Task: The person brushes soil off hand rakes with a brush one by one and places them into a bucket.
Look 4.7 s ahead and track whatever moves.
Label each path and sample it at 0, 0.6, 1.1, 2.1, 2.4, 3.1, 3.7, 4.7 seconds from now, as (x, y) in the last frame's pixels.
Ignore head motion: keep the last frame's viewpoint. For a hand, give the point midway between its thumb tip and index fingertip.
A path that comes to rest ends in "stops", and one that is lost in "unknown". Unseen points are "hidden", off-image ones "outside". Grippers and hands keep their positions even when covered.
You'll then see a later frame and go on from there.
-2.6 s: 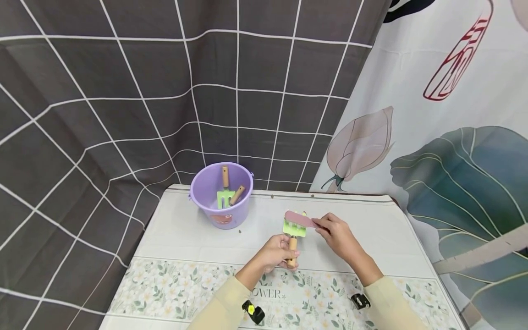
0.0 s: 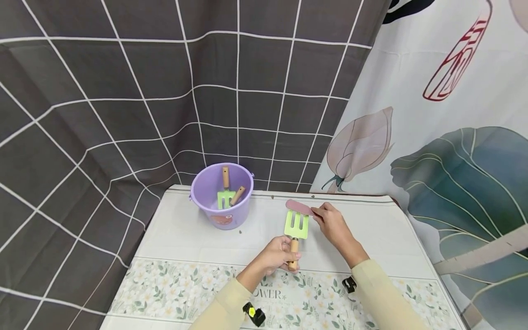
pink brush: (309, 211) (307, 225) (313, 222) (315, 217) (309, 229) (314, 216) (322, 212) (331, 226)
left hand: (304, 252) (301, 250) (302, 251) (301, 250) (301, 248) (304, 252) (302, 250) (293, 241)
right hand: (316, 213) (317, 228) (321, 225) (324, 220) (318, 231) (322, 218) (331, 215) (340, 230)

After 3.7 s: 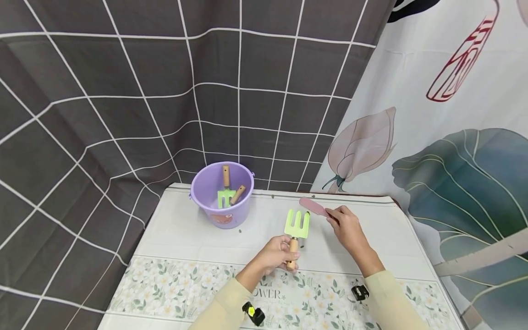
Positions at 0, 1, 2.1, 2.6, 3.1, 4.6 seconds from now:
pink brush: (323, 212) (332, 226) (322, 232) (319, 230) (322, 219) (324, 219)
left hand: (302, 251) (293, 241) (295, 242) (296, 244) stops
right hand: (331, 215) (341, 231) (331, 236) (329, 233) (332, 222) (334, 223)

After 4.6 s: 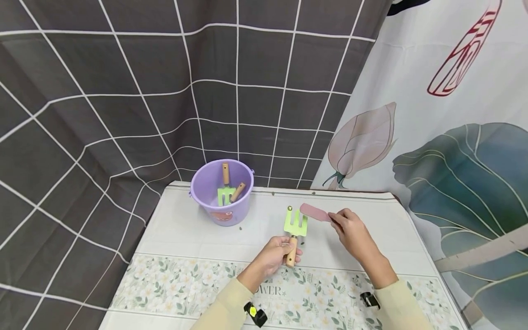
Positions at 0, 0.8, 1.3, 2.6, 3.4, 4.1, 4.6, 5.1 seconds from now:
pink brush: (324, 216) (315, 224) (318, 214) (308, 226) (311, 215) (306, 224) (309, 218) (312, 209)
right hand: (334, 220) (323, 226) (325, 216) (316, 229) (318, 217) (316, 226) (317, 220) (320, 211)

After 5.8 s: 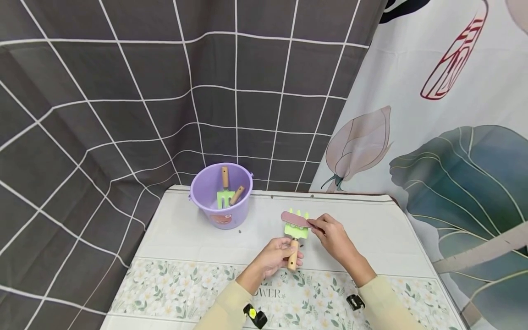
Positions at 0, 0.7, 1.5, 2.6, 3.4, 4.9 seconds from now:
green hand rake with wooden handle: (295, 239) (295, 239) (294, 240) (286, 235) (256, 209) (216, 191)
pink brush: (305, 223) (309, 212) (307, 222) (330, 220) (333, 229) (337, 235)
left hand: (301, 246) (301, 247) (301, 248) (291, 244) (258, 217) (209, 188)
right hand: (313, 226) (317, 215) (316, 225) (339, 223) (343, 234) (347, 241)

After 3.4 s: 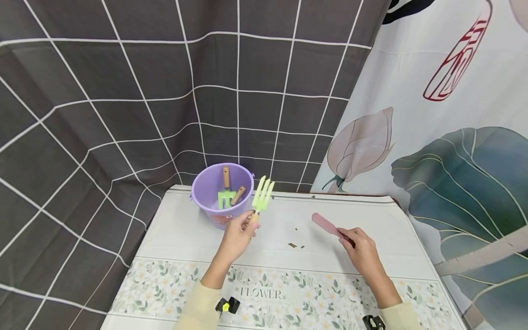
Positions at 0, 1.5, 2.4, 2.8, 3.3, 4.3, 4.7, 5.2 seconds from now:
green hand rake with wooden handle: (257, 210) (217, 191) (228, 195) (230, 194) (230, 194) (232, 198) stops
pink brush: (334, 230) (339, 236) (338, 240) (339, 241) (338, 241) (342, 236) (346, 233) (346, 238)
left hand: (259, 218) (210, 188) (223, 190) (224, 187) (226, 192) (231, 189) (235, 209) (235, 231)
right hand: (344, 235) (349, 242) (348, 246) (349, 247) (349, 247) (353, 241) (357, 239) (357, 245)

